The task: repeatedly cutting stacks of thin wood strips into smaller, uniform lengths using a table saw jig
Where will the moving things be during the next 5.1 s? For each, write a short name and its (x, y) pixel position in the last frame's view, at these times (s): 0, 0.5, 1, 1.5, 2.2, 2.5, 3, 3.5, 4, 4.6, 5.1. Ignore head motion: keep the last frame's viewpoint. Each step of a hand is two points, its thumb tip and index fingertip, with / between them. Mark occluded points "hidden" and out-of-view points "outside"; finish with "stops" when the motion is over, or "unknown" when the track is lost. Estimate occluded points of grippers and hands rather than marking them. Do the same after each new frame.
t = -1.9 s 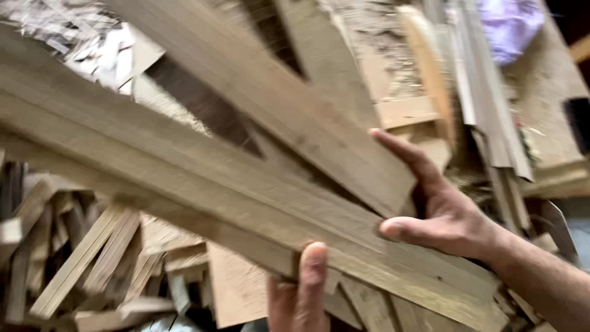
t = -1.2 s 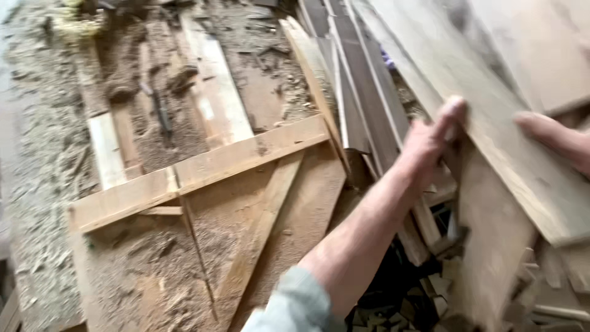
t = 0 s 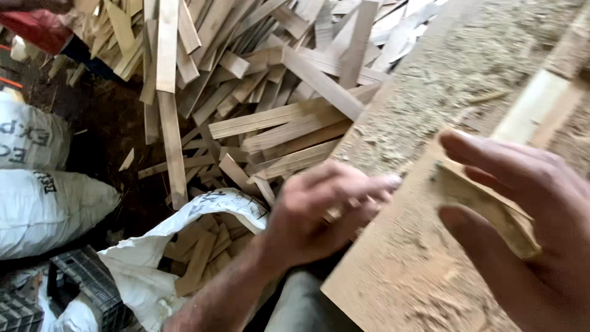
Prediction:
bundle of long thin wood strips: (290, 134) (290, 134) (290, 134) (290, 103) (309, 110) (314, 116) (298, 114) (291, 104) (309, 108) (285, 107) (269, 104)
left hand: (381, 217)/(393, 188) (216, 103)/(221, 99) (275, 125)/(268, 100) (280, 145)/(280, 107) (323, 143)/(317, 141) (303, 140)/(303, 134) (260, 173)/(265, 170) (248, 147)/(256, 150) (293, 140)/(289, 127) (285, 130)/(284, 135) (272, 150)/(270, 148)
right hand: (416, 165)/(419, 107) (258, 93)/(271, 89) (317, 127)/(333, 116) (321, 127)/(340, 112) (328, 144)/(351, 139) (342, 163)/(374, 168) (338, 157)/(365, 146) (280, 168)/(306, 158) (311, 138)/(330, 160) (270, 156)/(296, 170) (267, 168)/(281, 169)

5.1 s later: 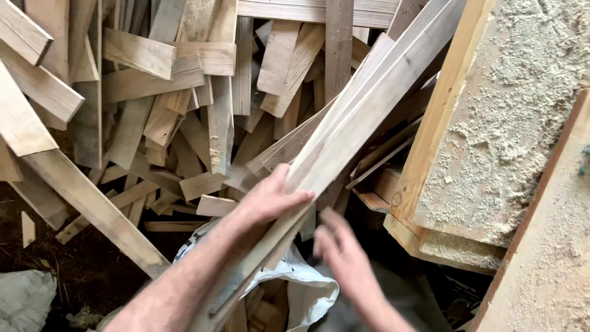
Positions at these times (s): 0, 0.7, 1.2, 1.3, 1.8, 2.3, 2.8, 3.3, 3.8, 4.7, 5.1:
bundle of long thin wood strips: (327, 157) (195, 190) hidden hidden hidden outside outside outside stops
left hand: (314, 197)/(296, 186) outside/(116, 292) unknown

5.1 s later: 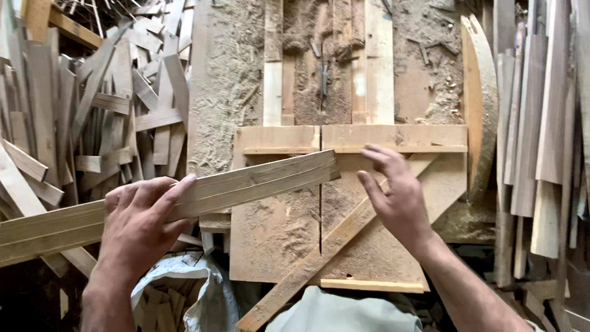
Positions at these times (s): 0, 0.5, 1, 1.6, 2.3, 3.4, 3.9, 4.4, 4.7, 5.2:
wooden table saw sled jig: (336, 205) (336, 205) (336, 205) (335, 194) (335, 136) (329, 203) (329, 203) (329, 201) (334, 167) (334, 160)
long grooved stack of wood strips: (166, 205) (176, 142) (196, 130) (200, 128) (202, 69) (220, 132) (259, 131) (266, 130) (263, 91) (233, 86)
left hand: (189, 229)/(188, 176) (212, 159)/(214, 127) (271, 156)/(276, 120) (285, 159)/(295, 131) (287, 98)/(299, 66) (309, 151)/(317, 130) (355, 149)/(358, 132) (289, 157)/(293, 123) (282, 117)/(286, 91) (280, 107)/(286, 87)
right hand: (363, 175)/(366, 153) (318, 154)/(318, 138) (315, 159)/(315, 140) (354, 153)/(355, 139) (358, 86)/(366, 78) outside (426, 106)/(432, 96) (353, 145)/(349, 117) (358, 107)/(349, 79) (353, 94)/(351, 70)

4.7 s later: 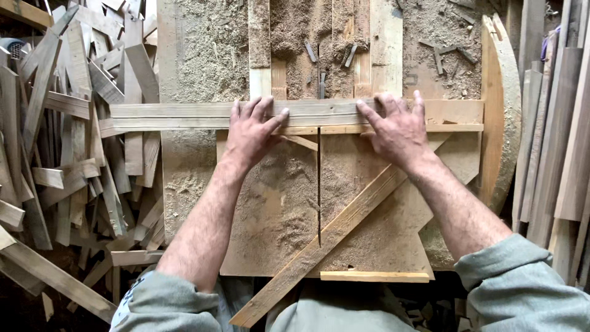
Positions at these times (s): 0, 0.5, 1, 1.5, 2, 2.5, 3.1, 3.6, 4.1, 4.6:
wooden table saw sled jig: (336, 186) (335, 175) (334, 222) (334, 222) (334, 222) (336, 196) (337, 209) (344, 252) stops
long grooved stack of wood strips: (258, 114) (222, 107) (224, 166) (280, 158) (307, 164) (298, 120) (259, 138) (289, 225) (353, 185) (380, 179)
short wood piece: hidden (364, 106) (297, 267) (289, 297) (280, 330) stops
short wood piece: hidden hidden hidden hidden hidden hidden (360, 139) (325, 315) (330, 315) (335, 325)
left hand: (281, 143)/(287, 116) (278, 130)/(286, 108) (290, 181)/(293, 160) (347, 176)/(350, 155) (353, 181)/(356, 165) (275, 144)/(284, 119) (273, 152)/(274, 127) (303, 239)/(300, 244) (321, 321)/(324, 316) (321, 314)/(327, 309)
right hand: (368, 132)/(361, 103) (364, 118)/(363, 91) (331, 265)/(328, 254) (368, 252)/(366, 238) (369, 187)/(363, 148) (365, 139)/(361, 105) (370, 135)/(372, 116) (352, 236)/(340, 226) (431, 215)/(418, 204) (475, 230)/(463, 208)

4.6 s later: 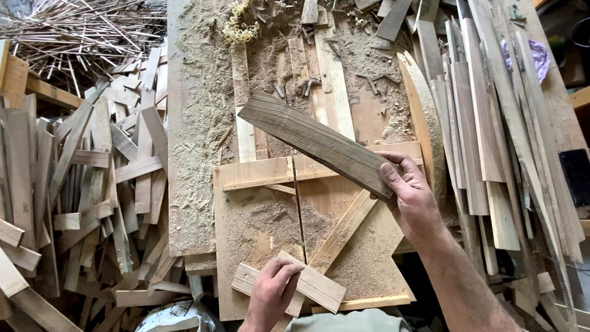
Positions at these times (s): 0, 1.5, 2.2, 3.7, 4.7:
long grooved stack of wood strips: (318, 145) (362, 179) hidden hidden hidden
wood strip stack with pointed end: hidden hidden (507, 143) (192, 186) (192, 177)
short wood piece: (312, 282) (304, 281) (271, 252) (273, 247) (273, 247)
left hand: (298, 272)/(302, 266) (295, 291)/(303, 265) (268, 267)/(266, 236) (187, 197)/(189, 196) (272, 194)/(277, 168)
right hand: (385, 167)/(378, 157) (396, 229)/(393, 214) (487, 153)/(504, 149) (307, 179)/(310, 168) (341, 180)/(340, 170)

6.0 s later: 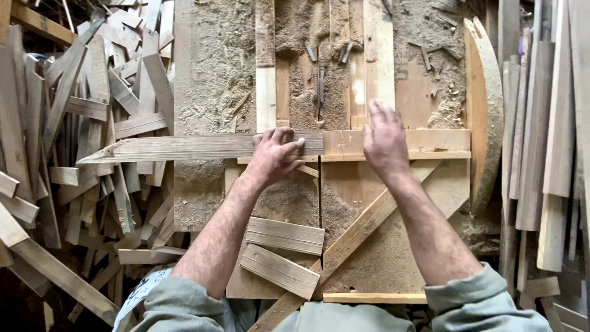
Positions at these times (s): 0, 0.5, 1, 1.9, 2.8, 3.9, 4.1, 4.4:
wooden table saw sled jig: (336, 212) (336, 212) (336, 210) (337, 196) (339, 214) (338, 176) (338, 212) (340, 213)
wood strip stack with pointed end: (205, 148) (268, 143) (271, 144) (237, 131) (310, 146) (272, 109) (275, 146) (274, 158)
short wood piece: hidden hidden hidden (355, 126) (306, 255) stops
short wood piece: hidden hidden hidden hidden hidden (354, 104) (357, 142) (335, 256)
left hand: (295, 166)/(301, 145) (371, 159)/(375, 142) (293, 169)/(297, 136) (280, 152)/(289, 123) (363, 154)/(366, 143) (282, 132)/(286, 107) (276, 157)/(281, 133) (284, 158)/(285, 153)
right hand: (370, 131)/(362, 111) (440, 168)/(445, 149) (364, 162)/(355, 130) (364, 124)/(364, 107) (366, 173)/(365, 130) (357, 115)/(358, 93) (366, 145)/(369, 138) (339, 241)/(341, 225)

